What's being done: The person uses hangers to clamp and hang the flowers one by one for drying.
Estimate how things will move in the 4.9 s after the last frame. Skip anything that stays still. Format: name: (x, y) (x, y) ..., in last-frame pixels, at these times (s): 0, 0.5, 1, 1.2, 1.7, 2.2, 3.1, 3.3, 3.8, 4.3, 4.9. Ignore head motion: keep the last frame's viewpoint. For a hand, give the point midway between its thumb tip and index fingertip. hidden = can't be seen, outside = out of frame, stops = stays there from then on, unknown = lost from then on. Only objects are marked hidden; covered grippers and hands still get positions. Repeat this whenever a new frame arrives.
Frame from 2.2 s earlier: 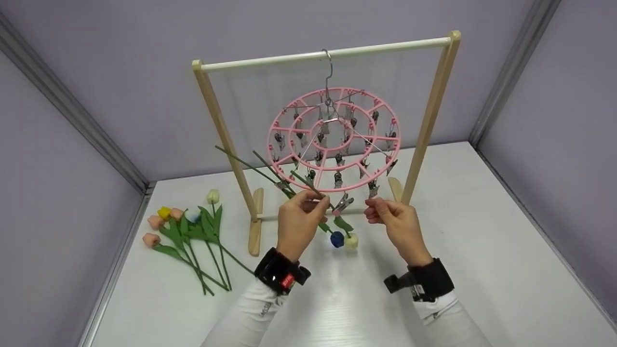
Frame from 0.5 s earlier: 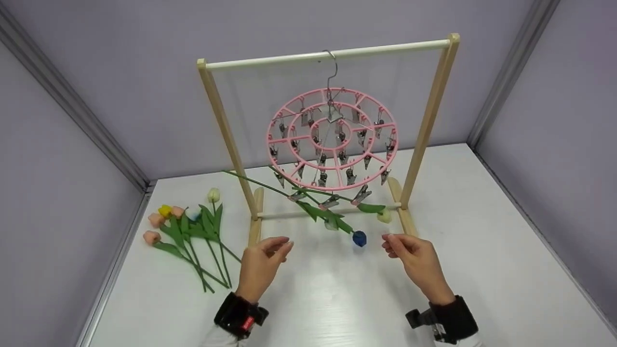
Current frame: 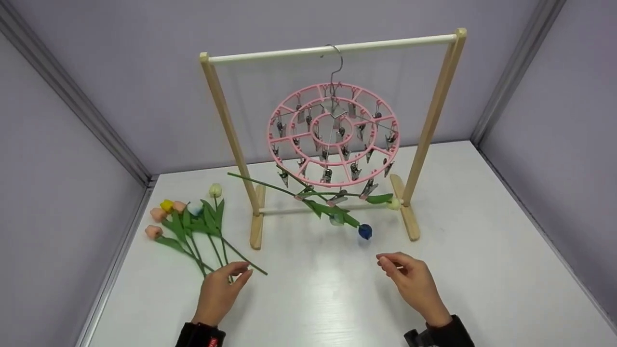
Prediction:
light blue tulip: (220, 237) (220, 237) (221, 237) (221, 237) (222, 227) (217, 220) (267, 255) (279, 261) (297, 256) (305, 254) (323, 249)
left hand: (253, 265) (239, 260) (237, 248) (237, 249) (241, 230) (250, 225) (286, 251) (297, 254) (313, 254) (318, 251) (279, 207)
right hand: (379, 255) (359, 262) (353, 259) (353, 255) (351, 246) (349, 245) (321, 258) (316, 261) (314, 259) (316, 258) (332, 255)

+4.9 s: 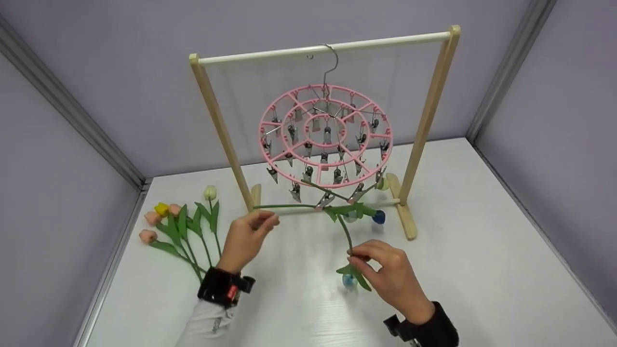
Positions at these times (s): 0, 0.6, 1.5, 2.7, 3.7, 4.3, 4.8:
light blue tulip: (351, 252) (359, 247) (362, 240) (340, 220) (339, 211) (333, 211) (320, 206)
left hand: (282, 216) (300, 185) (311, 203) (324, 210) (328, 201) (322, 192) (317, 191)
right hand: (348, 257) (356, 253) (356, 246) (343, 221) (340, 214) (343, 216) (354, 222)

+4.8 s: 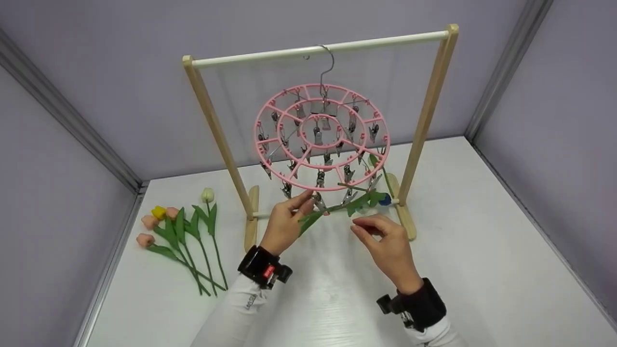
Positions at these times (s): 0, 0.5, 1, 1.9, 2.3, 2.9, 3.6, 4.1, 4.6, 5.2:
peach tulip: (186, 248) (186, 248) (186, 248) (186, 262) (193, 271) (215, 276) (247, 254) (302, 260) (426, 260) (523, 213)
left hand: (315, 193) (273, 227) (213, 267) (211, 263) (215, 272) (222, 269) (221, 258) (241, 269) (331, 273) (416, 236)
right hand: (352, 224) (370, 235) (379, 239) (386, 238) (391, 235) (395, 231) (403, 222) (406, 220) (410, 221) (415, 238)

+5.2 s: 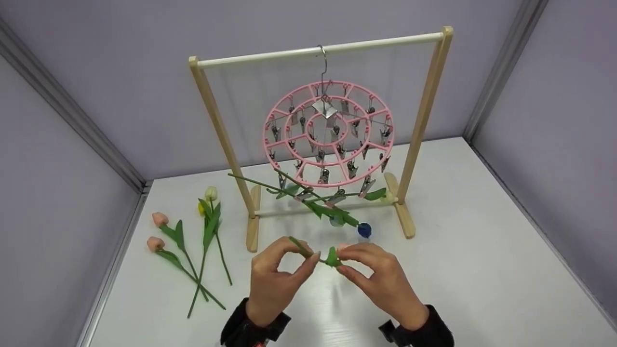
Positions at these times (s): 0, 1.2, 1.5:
peach tulip: (323, 260) (343, 246) (348, 245)
left hand: (315, 252) (343, 241) (347, 240)
right hand: (338, 261) (389, 173) (376, 168)

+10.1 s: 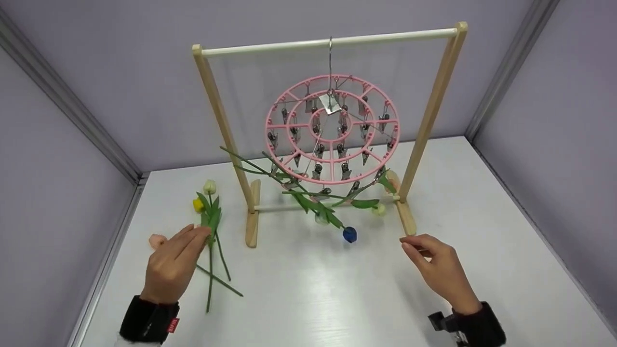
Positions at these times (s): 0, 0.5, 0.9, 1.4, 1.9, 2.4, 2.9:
peach tulip: (201, 230) (234, 236) (261, 235) (272, 233) (278, 239) (290, 240) (298, 244)
left hand: (206, 230) (229, 235) (252, 229) (258, 221) (266, 221) (289, 240) (284, 236)
right hand: (401, 241) (364, 252) (323, 257) (293, 245) (287, 246) (290, 248) (296, 250)

